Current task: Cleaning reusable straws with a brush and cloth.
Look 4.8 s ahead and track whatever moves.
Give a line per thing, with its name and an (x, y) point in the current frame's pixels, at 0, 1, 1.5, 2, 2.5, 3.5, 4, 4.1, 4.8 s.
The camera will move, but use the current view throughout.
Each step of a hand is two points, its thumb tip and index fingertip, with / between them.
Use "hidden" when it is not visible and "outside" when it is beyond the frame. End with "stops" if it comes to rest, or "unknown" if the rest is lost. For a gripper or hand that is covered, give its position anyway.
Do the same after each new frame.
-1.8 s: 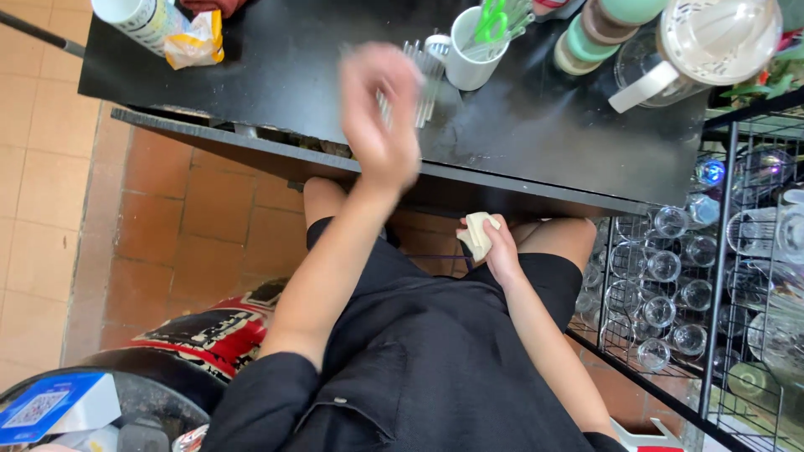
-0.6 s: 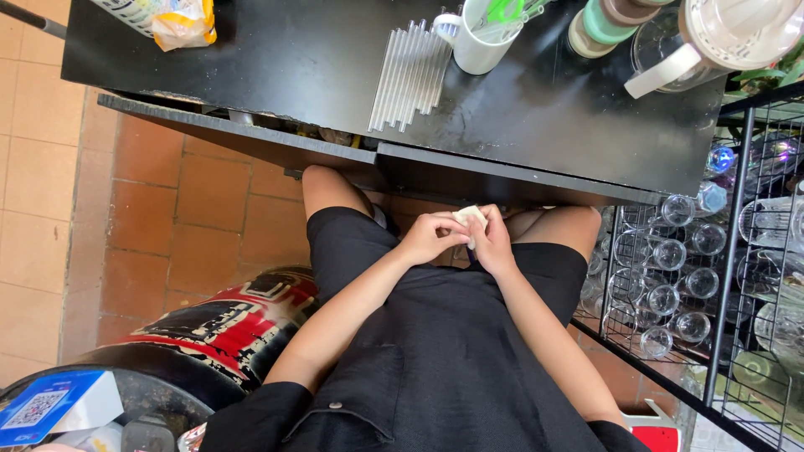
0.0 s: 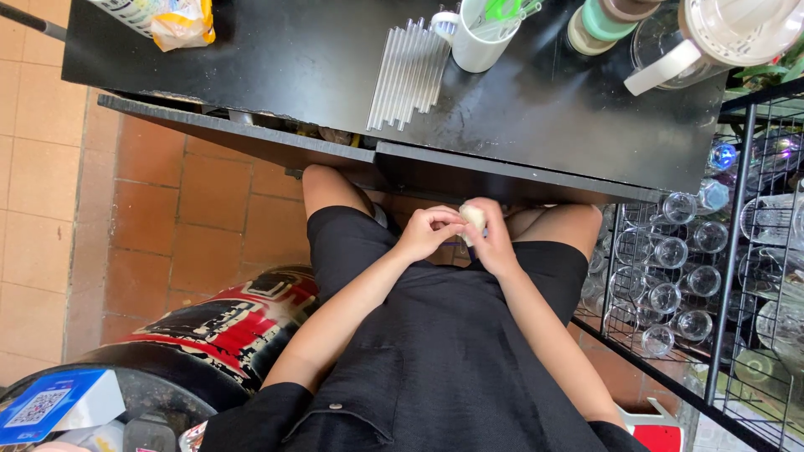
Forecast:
cream cleaning cloth: (472, 218) (477, 210) (487, 210) (466, 234) stops
clear glass straw: hidden (454, 216) (457, 220) (453, 211) (441, 200) stops
left hand: (460, 227)/(464, 222) (456, 220)/(459, 215) (457, 221)/(460, 216) (455, 217)/(457, 210) (438, 197)/(439, 188) (428, 192)/(431, 181) (412, 183)/(411, 177) (414, 183)/(413, 178) (423, 190)/(421, 183)
right hand: (468, 221)/(475, 205) (495, 210)/(489, 202) (490, 216)/(491, 199) (466, 237)/(462, 214) (460, 238)/(454, 231) (462, 231)/(457, 222) (459, 231)/(455, 226) (462, 233)/(457, 227) (462, 230)/(455, 217)

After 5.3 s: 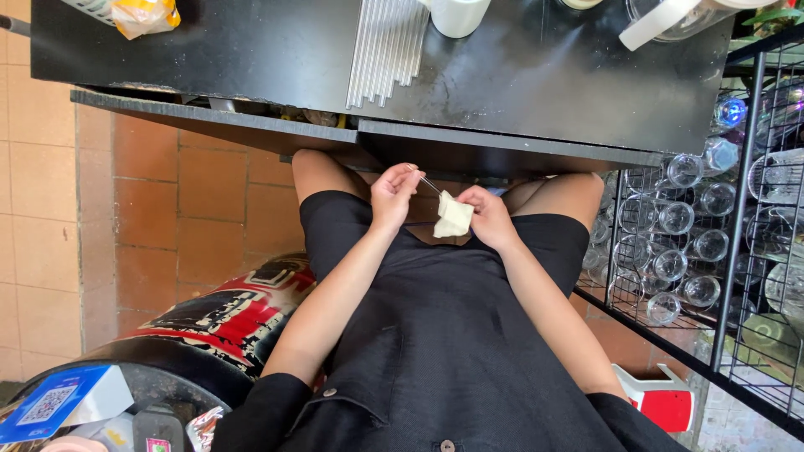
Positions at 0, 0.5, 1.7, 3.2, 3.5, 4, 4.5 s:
clear glass straw: (433, 188) (425, 184) (424, 182) (421, 180) (418, 180) (424, 182) (419, 177)
left hand: (415, 174)/(414, 167) (400, 167)/(400, 161) (396, 165)/(396, 159) (395, 165)/(397, 158) (388, 162)/(391, 156) (400, 167)/(403, 161) (391, 162)/(393, 157)

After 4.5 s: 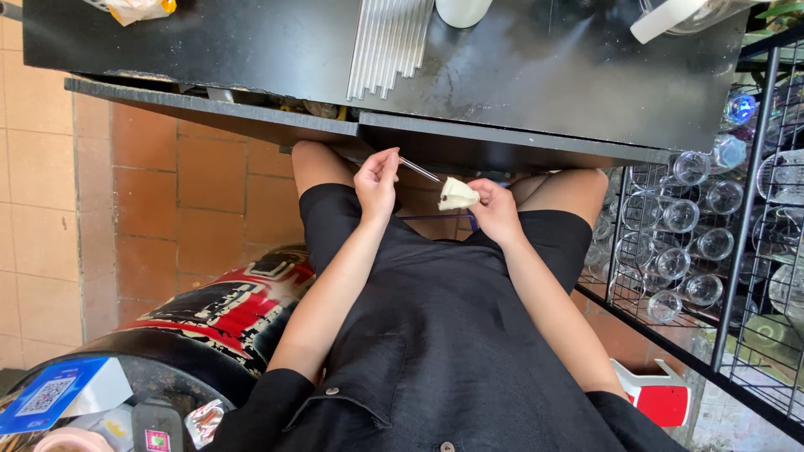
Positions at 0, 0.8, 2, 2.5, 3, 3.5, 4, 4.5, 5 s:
cream cleaning cloth: (457, 195) (452, 199) (450, 210) (450, 210) (447, 207) (458, 194) (452, 210) (452, 205) (447, 203)
clear glass straw: (422, 171) (423, 171) (439, 199) (439, 199) (438, 196) (441, 198) (435, 181) (419, 176) (433, 184)
left hand: (394, 155)/(396, 150) (397, 156)/(399, 151) (439, 198)/(443, 190) (440, 199)/(443, 192) (438, 196)/(441, 189) (442, 198)/(444, 192) (423, 172)/(425, 169) (385, 156)/(391, 156) (423, 175)/(424, 176)

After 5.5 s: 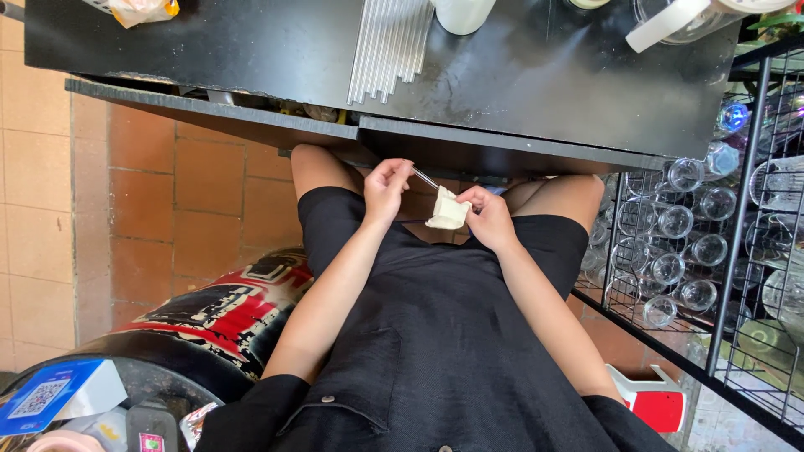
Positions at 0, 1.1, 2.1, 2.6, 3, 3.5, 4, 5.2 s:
cream cleaning cloth: (448, 210) (454, 200) (451, 204) (453, 210) (450, 205) (453, 200) (438, 159) (416, 159)
clear glass straw: (428, 181) (437, 189) (424, 178) (432, 183) (421, 176) (433, 180) (419, 161) (389, 158)
left hand: (406, 165)/(410, 163) (430, 183)/(432, 184) (399, 162)/(401, 163) (419, 173)/(420, 172) (393, 161)/(398, 159) (443, 193)/(448, 179) (424, 165)/(428, 161) (401, 164)/(405, 162)
right hand: (461, 207)/(456, 202) (461, 207)/(458, 201) (461, 204)/(458, 198) (460, 205)/(457, 199) (459, 203)/(457, 198) (455, 204)/(458, 194) (446, 242)/(443, 212) (456, 193)/(461, 194)

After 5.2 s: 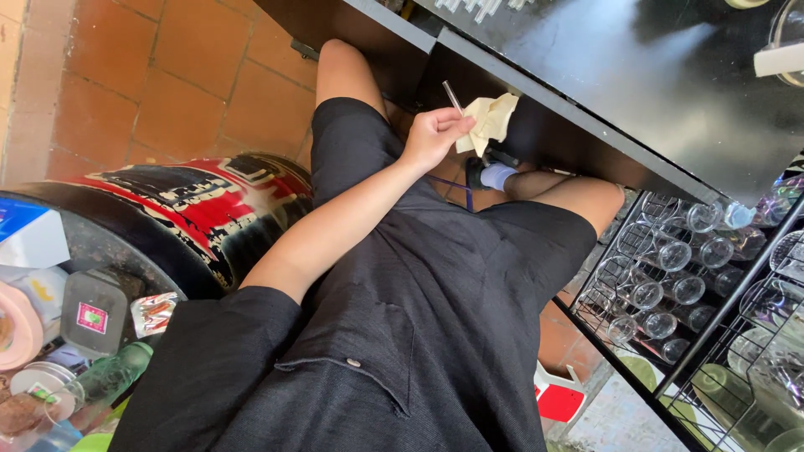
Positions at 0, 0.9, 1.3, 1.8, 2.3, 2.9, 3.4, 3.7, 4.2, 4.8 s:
cream cleaning cloth: (487, 122) (482, 154) (489, 155) (515, 149) (499, 172) (487, 186) (484, 188) (482, 189) (483, 186) (489, 189)
clear glass straw: (460, 110) (481, 128) (486, 128) (498, 151) (479, 180) (472, 164) (459, 151) (466, 164) (445, 90) outside
left hand: (472, 122)/(473, 121) (469, 131)/(479, 139) (475, 133)/(486, 139) (492, 158)/(498, 146) (485, 181)/(494, 174) (489, 150)/(477, 159) (463, 118)/(451, 138) (485, 149)/(471, 159) (492, 149)/(475, 155) outside
right hand: (481, 171)/(483, 174) (549, 213)/(544, 202) (529, 180)/(530, 164) (534, 166)/(550, 148) (528, 168)/(524, 152) (495, 173)/(490, 183) (493, 178)/(492, 187) (488, 182)/(492, 189) (490, 178)/(494, 186) (498, 176)/(497, 185)

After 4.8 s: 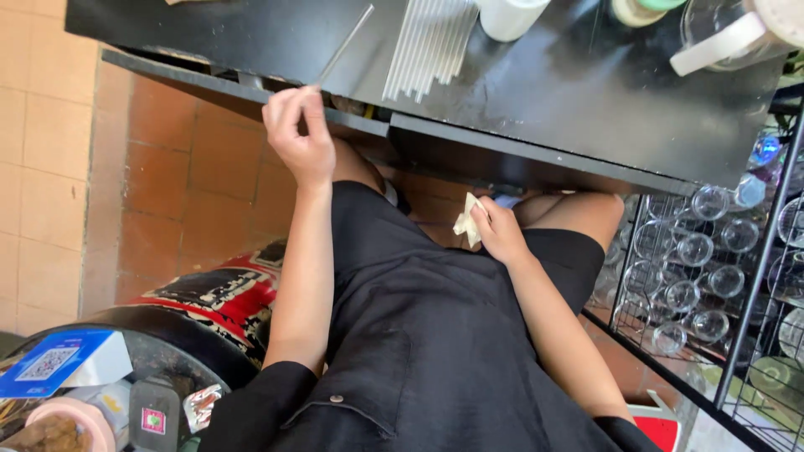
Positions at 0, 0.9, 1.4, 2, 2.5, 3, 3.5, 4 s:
cream cleaning cloth: (469, 221) (487, 197) (504, 190) (454, 211) (457, 212) stops
clear glass straw: (342, 49) hidden hidden (385, 54) stops
clear glass straw: hidden hidden outside (457, 196) (448, 200) (448, 194) (451, 200) (444, 189)
left hand: (315, 94)/(316, 92) (459, 61)/(460, 28) outside (449, 187)/(450, 189) (450, 190)/(452, 190) (437, 179)/(435, 185) (449, 193)/(448, 197) (427, 172)/(428, 174)
right hand: (473, 207)/(476, 216) (495, 194)/(490, 194) (519, 183)/(505, 193) (466, 209)/(461, 199) (461, 208)/(463, 200) (460, 209)/(456, 208) stops

